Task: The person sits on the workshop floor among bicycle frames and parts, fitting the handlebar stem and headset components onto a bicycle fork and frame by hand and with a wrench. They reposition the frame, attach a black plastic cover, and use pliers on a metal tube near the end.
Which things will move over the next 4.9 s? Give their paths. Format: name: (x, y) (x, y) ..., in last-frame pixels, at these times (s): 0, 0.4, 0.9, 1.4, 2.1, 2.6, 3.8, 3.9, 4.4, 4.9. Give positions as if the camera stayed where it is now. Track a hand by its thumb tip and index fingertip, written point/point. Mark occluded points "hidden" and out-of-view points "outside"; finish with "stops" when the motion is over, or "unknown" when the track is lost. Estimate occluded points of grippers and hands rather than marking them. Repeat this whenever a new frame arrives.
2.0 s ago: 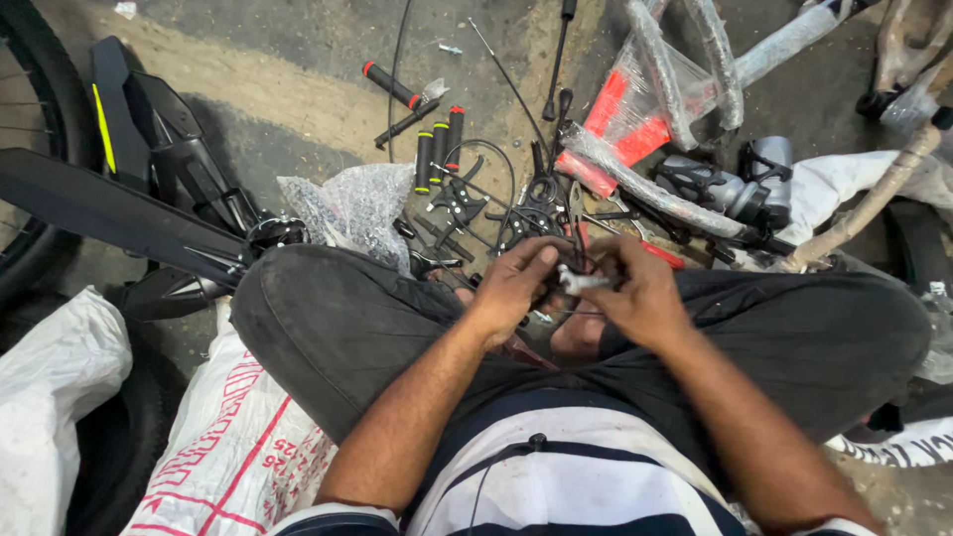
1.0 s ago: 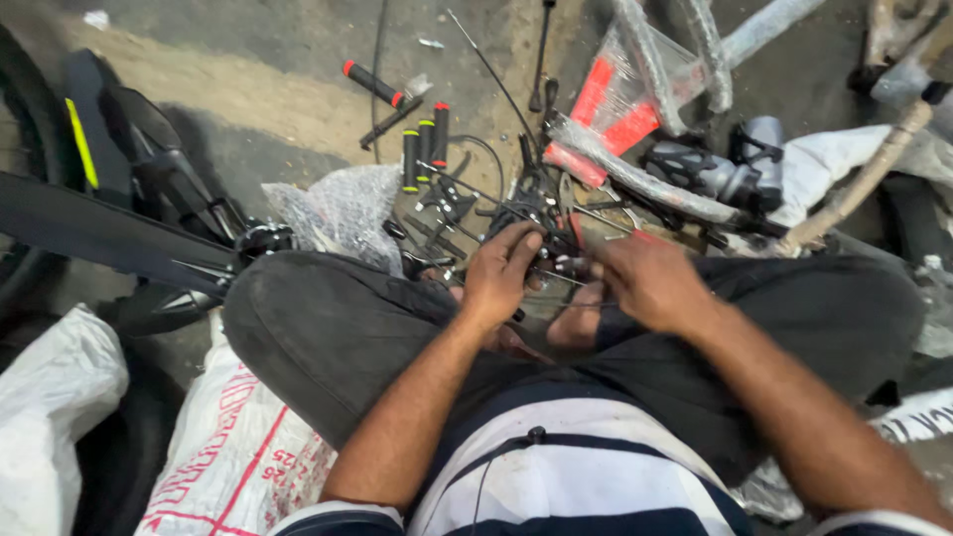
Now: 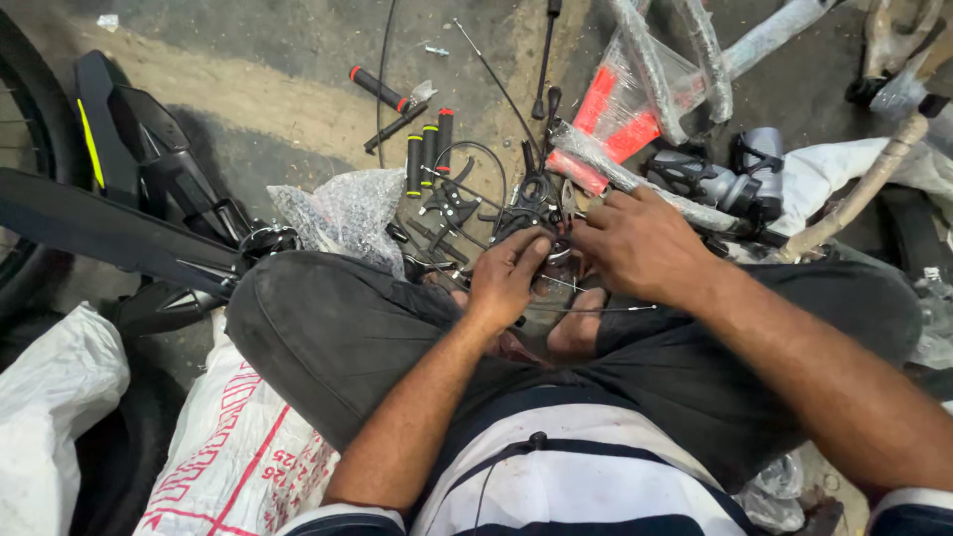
small silver wrench: (562, 263) (560, 266) (565, 271) (565, 293) (574, 263) (581, 242) (582, 301) (585, 297) (569, 279) (593, 281)
black brake caliper with cable: (554, 250) (544, 261) (553, 271) (556, 290) (554, 269) (537, 257) (544, 321) (551, 316) (550, 283) (552, 300)
left hand: (547, 242)/(554, 237) (540, 242)/(544, 237) (551, 255)/(555, 250) (557, 270)/(559, 265) (510, 229)/(521, 236) (460, 212)/(448, 203) (559, 287)/(554, 309) (564, 279)/(562, 298) (536, 249)/(563, 259) (548, 265)/(561, 276)
right hand: (587, 262)/(583, 242) (567, 269)/(561, 272) (574, 275)/(587, 261) (572, 289)/(586, 278) (590, 250)/(584, 277) (572, 260)/(580, 253) (602, 313)/(599, 299) (608, 308)/(614, 285) (586, 287)/(584, 297) (601, 290)/(615, 268)

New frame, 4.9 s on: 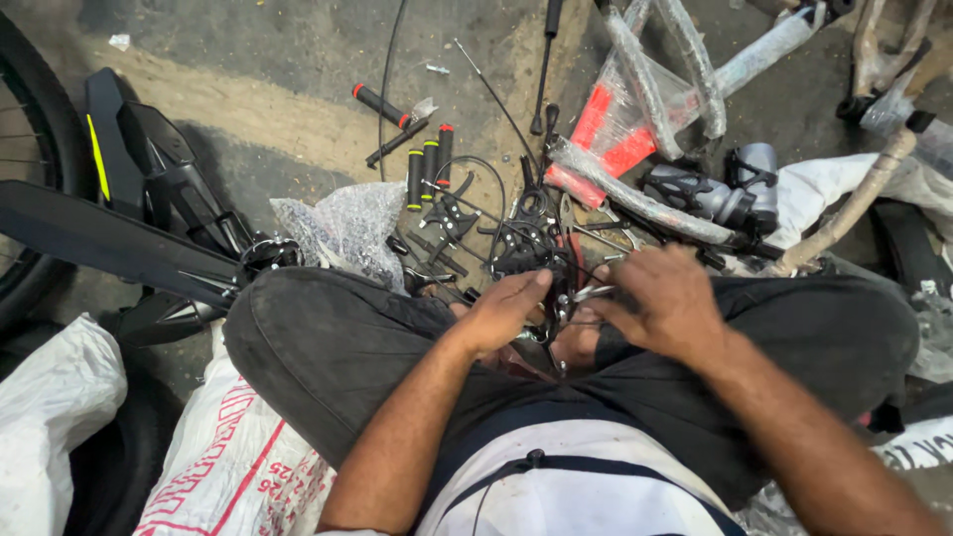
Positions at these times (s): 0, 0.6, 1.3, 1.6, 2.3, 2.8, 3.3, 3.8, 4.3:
small silver wrench: (591, 293) (565, 289) (574, 295) (608, 267) (576, 282) (563, 296) (565, 299) (567, 310) (557, 311)
left hand: (547, 277)/(560, 289) (551, 276)/(559, 273) (543, 272)/(552, 271) (535, 269)/(548, 279) (542, 276)/(548, 288) (539, 276)/(543, 284) (547, 294)/(554, 268) (537, 287)/(550, 262) (544, 275)/(554, 270)
right hand: (600, 302)/(613, 280) (574, 297)/(586, 290) (594, 310)/(587, 293) (595, 283)/(618, 277) (575, 301)/(582, 294) (570, 306)/(571, 282) (563, 311)/(571, 304) (558, 324)/(566, 333) (560, 320)/(566, 311)

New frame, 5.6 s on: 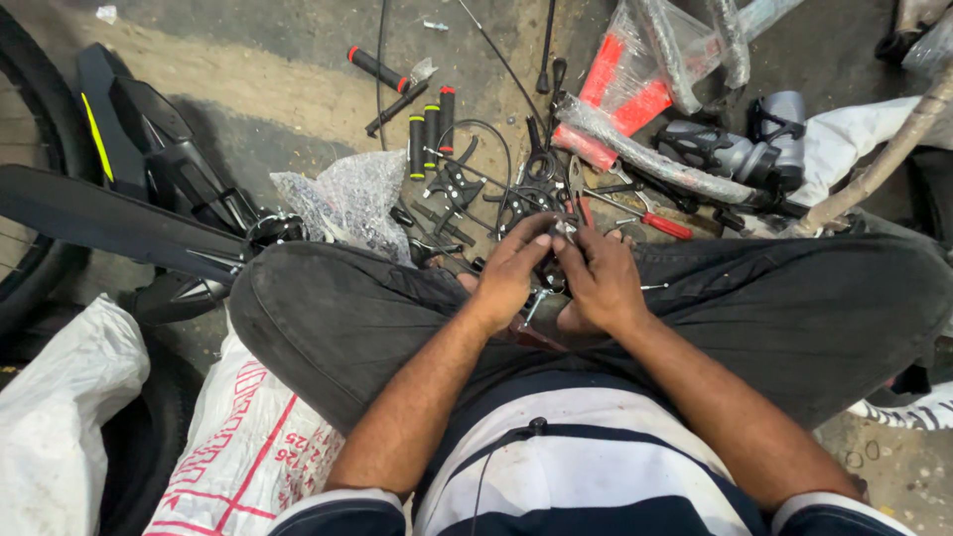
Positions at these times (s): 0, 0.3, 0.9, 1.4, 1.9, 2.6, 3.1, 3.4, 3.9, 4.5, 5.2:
small silver wrench: (567, 232) (581, 246) (580, 252) (578, 258) (571, 264) hidden hidden hidden hidden hidden hidden
black brake caliper with cable: (551, 268) (549, 264) (541, 281) (553, 279) (550, 285) (539, 286) (557, 252) (512, 249) (505, 228) (565, 229) (563, 236)
left hand: (544, 239)/(559, 217) (538, 222)/(556, 221) (520, 219)/(557, 244) (551, 225)/(573, 248) (547, 231)/(567, 248) (543, 226)/(554, 242) (545, 241)/(551, 241) (483, 197)/(508, 208) (460, 152)/(503, 169) (554, 273)/(540, 162) (557, 224)/(563, 208)
right hand: (559, 247)/(575, 255) (596, 252)/(594, 237) (580, 265)/(556, 243) (608, 265)/(598, 248) (582, 264)/(583, 256) (574, 278)/(570, 260) (571, 278)/(561, 254) (550, 239)/(572, 228) (521, 266)/(514, 247) (581, 250)/(571, 220) (576, 273)/(561, 243)

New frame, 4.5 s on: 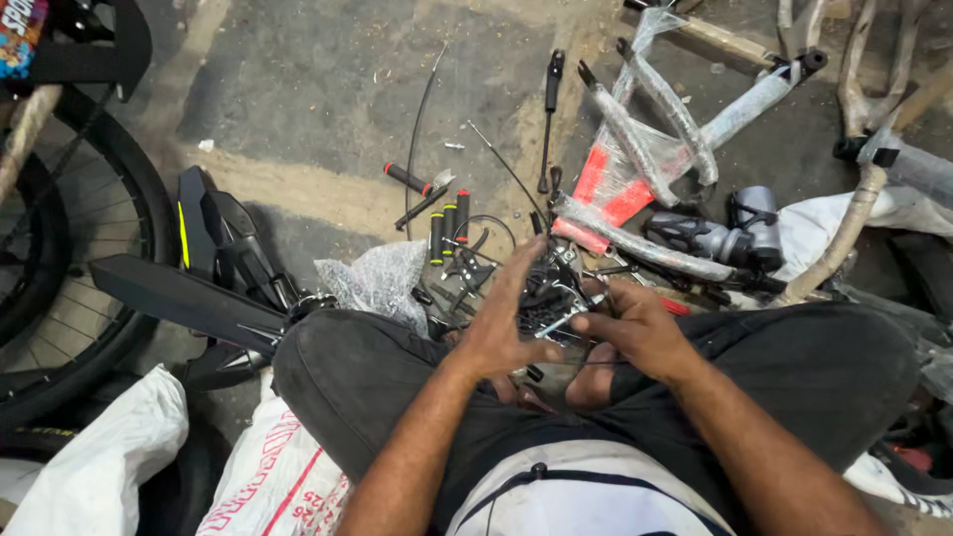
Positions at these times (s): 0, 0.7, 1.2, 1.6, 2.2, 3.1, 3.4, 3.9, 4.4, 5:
black brake caliper with cable: (563, 305) (561, 311) (565, 309) (565, 313) (564, 325) (561, 298) (544, 301) (536, 300) (546, 315) (552, 315)
left hand: (553, 344)/(535, 248) (553, 300)/(561, 288) (551, 320)/(564, 300) (545, 325)/(552, 265) (543, 327)/(554, 306) (583, 372)/(515, 263) (568, 373)/(507, 267) (557, 344)/(529, 265) (551, 361)/(556, 285) (562, 369)/(553, 280)
right hand: (578, 325)/(568, 298) (575, 346)/(560, 319) (599, 328)/(578, 306) (597, 371)/(573, 327) (592, 373)/(569, 327) (579, 303)/(587, 285) (559, 313)/(557, 302) (586, 304)/(567, 305) (612, 310)/(576, 285) (595, 327)/(600, 308)

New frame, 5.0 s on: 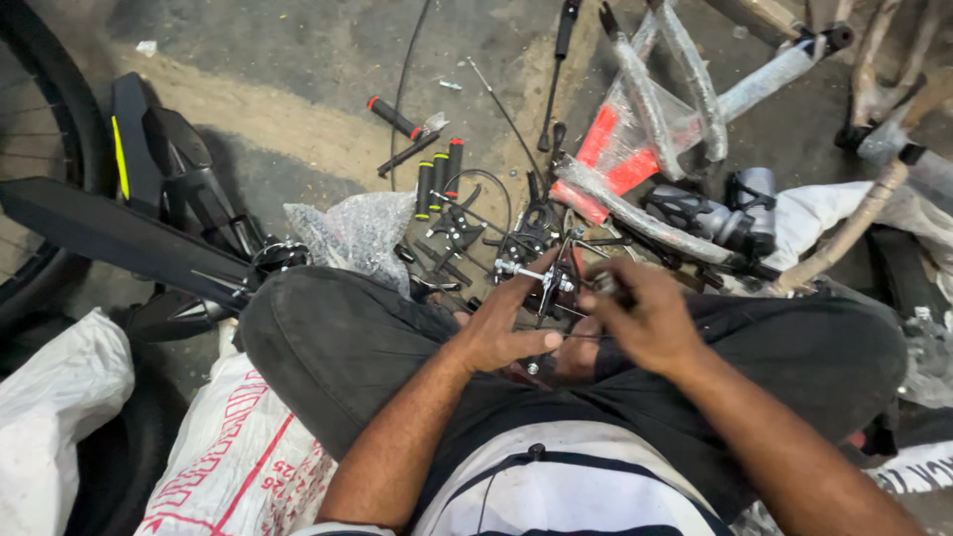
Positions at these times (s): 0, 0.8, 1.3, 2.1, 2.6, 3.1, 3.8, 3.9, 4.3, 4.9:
small silver wrench: (599, 283) (590, 268) (577, 290) (592, 289) (600, 288) (591, 294) (579, 302) (581, 302) (594, 292) (590, 308)
black brake caliper with cable: (549, 287) (544, 289) (548, 296) (551, 299) (558, 304) (562, 317) (554, 301) (555, 301) (548, 301) (556, 311)
left hand: (557, 345)/(552, 250) (551, 340)/(546, 250) (547, 349)/(557, 258) (552, 354)/(560, 262) (553, 356)/(570, 272) (558, 370)/(578, 285) (556, 351)/(570, 264) (554, 350)/(570, 264) (545, 346)/(573, 265) (552, 361)/(573, 279)
right hand: (591, 302)/(596, 283) (607, 283)/(596, 254) (584, 295)/(570, 279) (610, 304)/(589, 281) (636, 298)/(620, 279) (614, 319)/(593, 296) (586, 312)/(578, 301) (588, 322)/(580, 305) (617, 302)/(601, 284) (625, 318)/(601, 291)

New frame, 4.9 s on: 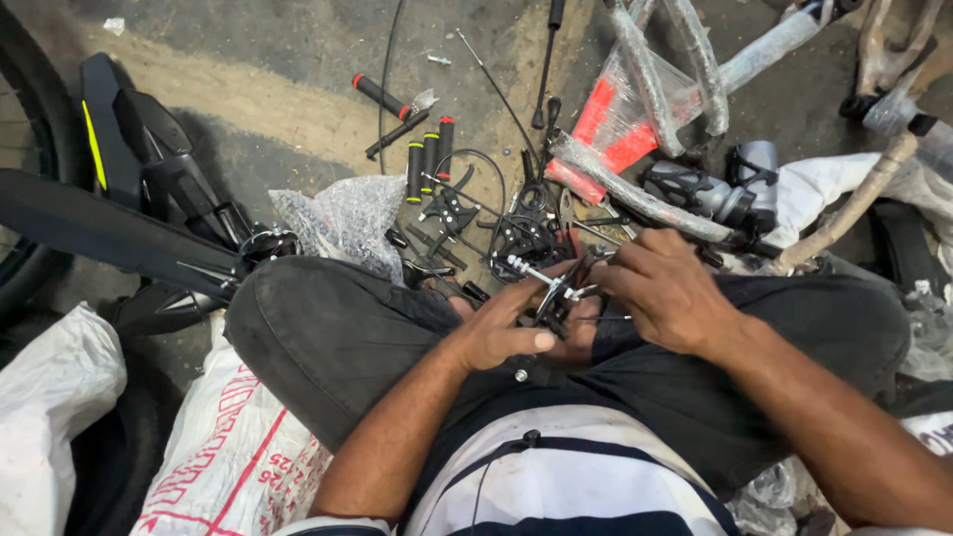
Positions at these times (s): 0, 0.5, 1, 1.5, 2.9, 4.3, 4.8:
small silver wrench: (587, 290) (608, 267) hidden hidden hidden hidden hidden
black brake caliper with cable: (552, 295) (535, 262) (531, 175) (467, 217) (501, 204) hidden hidden
plastic-wrapped bicycle fork: (649, 207) (649, 207) (649, 207) (649, 207) (691, 223) (528, 128) (515, 130)
left hand: (548, 346)/(569, 261) (523, 288)/(547, 236) (569, 196)/(531, 173) (514, 231)/(445, 200) (522, 205)/(501, 189) outside/(472, 28) (452, 4)/(470, 16)
right hand: (623, 300)/(598, 273) (625, 272)/(620, 260) (536, 260)/(543, 248) (543, 281)/(533, 265) (723, 238)/(728, 229) (583, 195)/(600, 166) (577, 184)/(586, 168)

